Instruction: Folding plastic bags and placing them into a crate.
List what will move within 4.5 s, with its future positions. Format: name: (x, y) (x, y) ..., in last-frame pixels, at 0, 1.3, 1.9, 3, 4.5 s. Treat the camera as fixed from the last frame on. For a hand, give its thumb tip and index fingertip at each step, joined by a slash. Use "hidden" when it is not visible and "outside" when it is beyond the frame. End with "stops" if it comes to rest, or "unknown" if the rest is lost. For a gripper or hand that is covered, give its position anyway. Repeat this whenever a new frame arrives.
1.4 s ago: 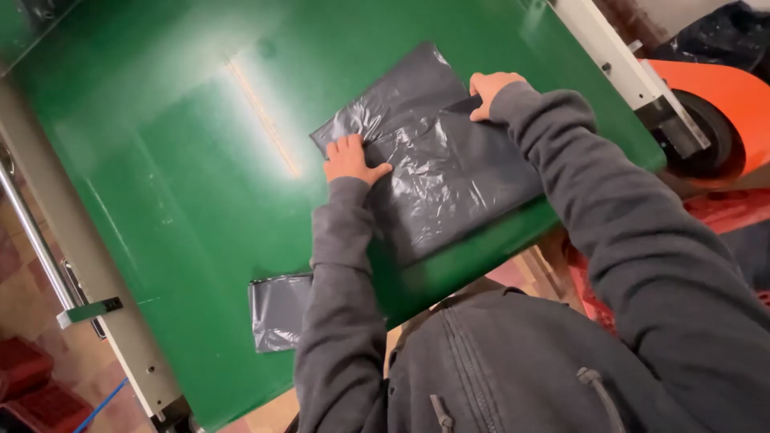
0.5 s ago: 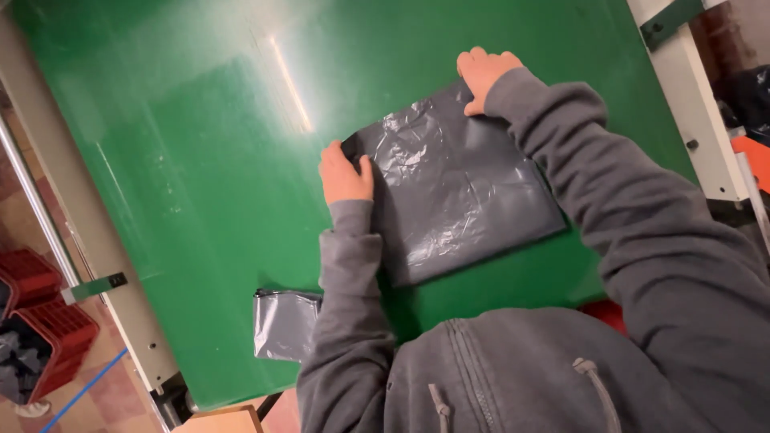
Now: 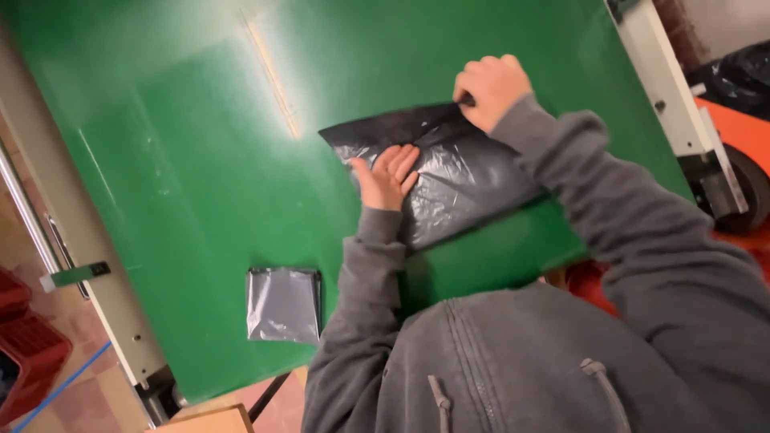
dark gray plastic bag: (443, 171) (475, 197) (501, 190) (291, 293) (583, 280)
dark gray plastic bag: (284, 306) (284, 306) (284, 306) (283, 296) (576, 285)
left hand: (347, 161)/(399, 145) (448, 274)/(446, 261) (465, 178)/(449, 180) (256, 293)/(236, 299) outside
right hand: (464, 100)/(464, 98) (453, 258)/(440, 241) (527, 200)/(525, 200) (300, 299)/(309, 286) (612, 307)/(626, 304)

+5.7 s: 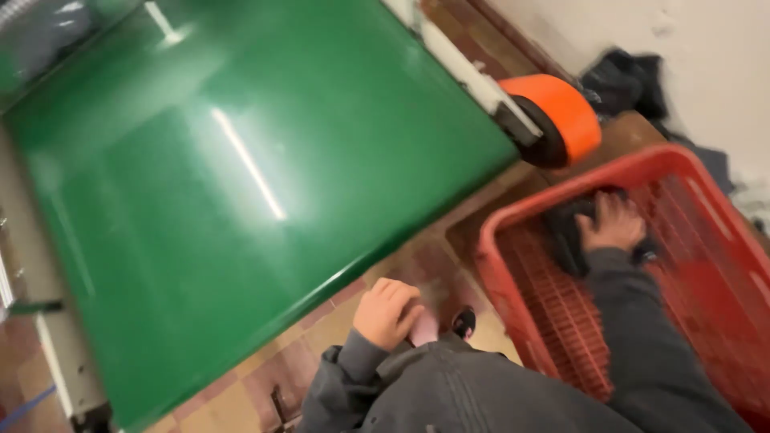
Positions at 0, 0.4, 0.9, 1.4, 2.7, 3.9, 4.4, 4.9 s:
dark gray plastic bag: (590, 231) (548, 251) stops
dark gray plastic bag: hidden hidden hidden (192, 153) (296, 201) (312, 192) stops
left hand: (422, 309)/(416, 297) (346, 334)/(341, 325) (260, 382)/(257, 377) (238, 358)/(234, 356) (311, 257)/(313, 235) (271, 223)/(245, 216) (271, 219)/(252, 205) (308, 202)/(314, 196)
right hand: (574, 212)/(595, 188) (549, 190)/(552, 161) (395, 254)/(399, 247) (427, 257)/(437, 260) (337, 181)/(337, 167) (369, 157)/(375, 132) (330, 151)/(316, 126) (330, 149)/(320, 136)

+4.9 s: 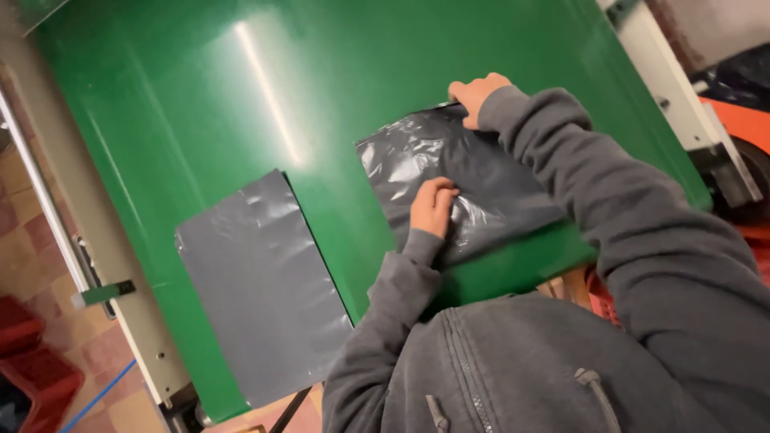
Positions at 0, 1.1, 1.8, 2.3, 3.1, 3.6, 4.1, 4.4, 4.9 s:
dark gray plastic bag: (460, 180) (492, 227) (505, 233) (487, 193) stops
dark gray plastic bag: (265, 289) (265, 289) (265, 289) (262, 306) (340, 269) (339, 268) (337, 269) (331, 269) (325, 280)
left hand: (445, 193)/(450, 186) (463, 278)/(451, 251) (463, 238)/(450, 237) (365, 385)/(363, 391) (291, 339)/(297, 342) (289, 354)/(304, 360) (294, 381)/(302, 381) (303, 397)/(293, 382) (253, 382)/(244, 362)
right hand: (470, 120)/(458, 99) (509, 225)/(515, 186) (525, 236)/(527, 231) (506, 301)/(515, 301) (399, 303)/(403, 311) (402, 305)/(410, 300) (419, 322)/(422, 308) (420, 346)/(423, 313) (402, 275)/(386, 267)

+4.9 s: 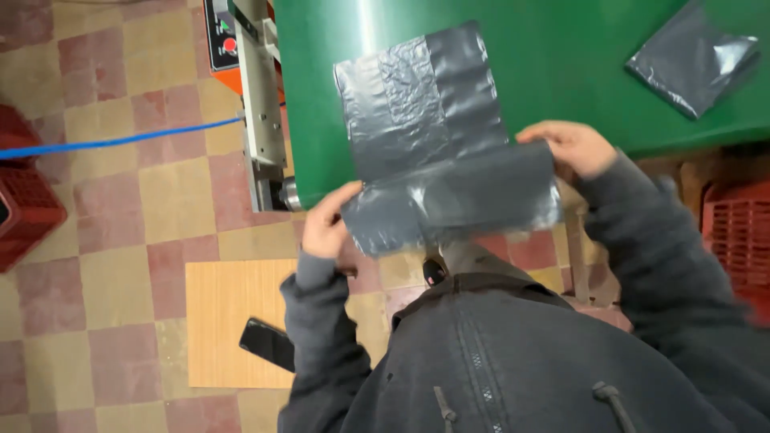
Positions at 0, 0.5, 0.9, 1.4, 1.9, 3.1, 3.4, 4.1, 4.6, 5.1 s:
dark gray plastic bag: (693, 60) (693, 60) (693, 60) (693, 60) (693, 60) (693, 60) (729, 113) (708, 123) outside outside
dark gray plastic bag: (436, 150) (410, 126) (413, 136) (418, 84) (442, 114) (727, 132) (716, 118) (696, 122) outside outside
left hand: (360, 217)/(360, 191) (349, 132)/(334, 142) (360, 122)/(331, 69) (370, 125)/(370, 126) (396, 174)/(388, 178) (691, 110)/(659, 105) (697, 87)/(668, 88) (676, 99)/(664, 82) outside outside
right hand: (539, 148)/(521, 140) (445, 73)/(447, 34) (431, 84)/(427, 70) (488, 86)/(473, 80) (434, 180)/(410, 145) (751, 145)/outside (743, 120)/(767, 120) (765, 118)/outside outside outside

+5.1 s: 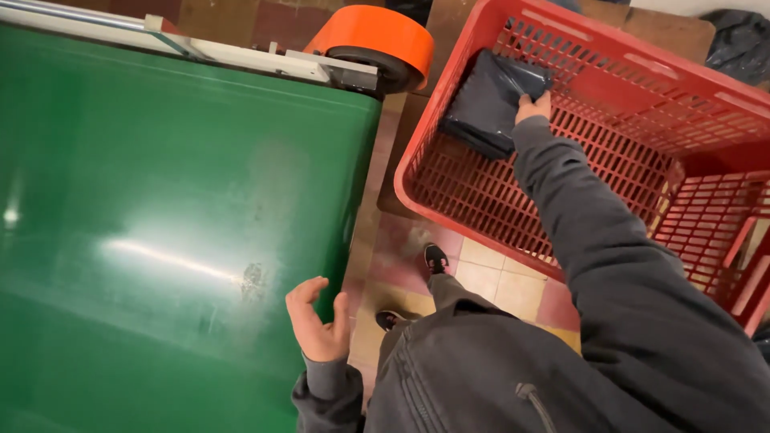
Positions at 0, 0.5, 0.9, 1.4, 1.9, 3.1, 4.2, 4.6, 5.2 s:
dark gray plastic bag: (493, 108) (468, 94) (463, 74) hidden hidden hidden hidden hidden hidden
dark gray plastic bag: (493, 102) (460, 93) (436, 94) (350, 162) stops
dark gray plastic bag: hidden hidden hidden (14, 352) (14, 352) (154, 285) (155, 285) (148, 314) (122, 322)
left hand: (343, 297)/(325, 281) (339, 323)/(321, 306) (337, 377)/(330, 369) (282, 425)/(297, 409) outside/(274, 419) (157, 315)/(172, 317) (145, 323)/(125, 330) (145, 356)/(159, 308) (149, 326)/(128, 330)
right hand: (527, 92)/(534, 84) (419, 112)/(417, 68) (411, 89)/(416, 62) (269, 310)/(277, 299) (268, 239)/(294, 234) (163, 234)/(165, 213) (159, 229)/(143, 215) (151, 269)/(137, 271) (163, 319)/(137, 299)

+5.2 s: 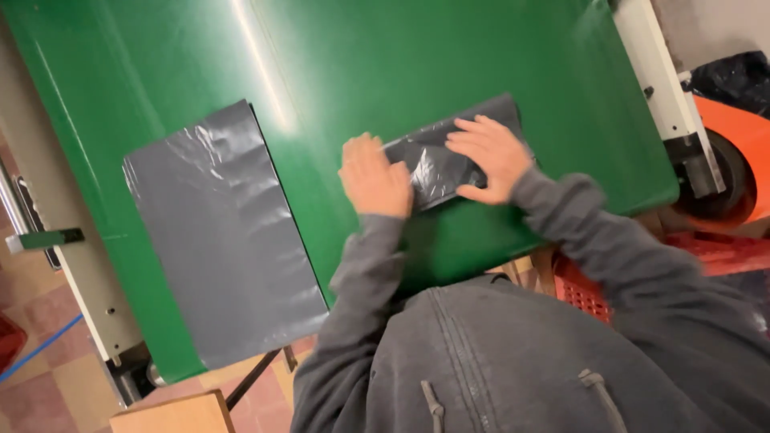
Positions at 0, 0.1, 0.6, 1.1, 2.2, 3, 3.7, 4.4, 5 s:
dark gray plastic bag: (443, 159) (442, 165) (442, 169) (453, 165) (466, 125) stops
dark gray plastic bag: (224, 235) (224, 235) (224, 235) (224, 235) (271, 225) (270, 248) (254, 259) (235, 192) (226, 187)
left hand: (401, 161)/(377, 137) (444, 157)/(428, 132) (410, 228)/(403, 197) (406, 176)/(412, 180) (245, 297)/(252, 299) (252, 297)/(262, 304) (252, 322)/(247, 314) (176, 201)/(167, 200) (202, 195)/(189, 187)
right hand: (453, 191)/(448, 145) (407, 182)/(408, 131) (461, 175)/(459, 133) (479, 188)/(482, 190) (362, 267)/(383, 268) (373, 254)/(377, 256) (370, 269)/(376, 255) (302, 142)/(315, 143) (280, 139)/(280, 126)

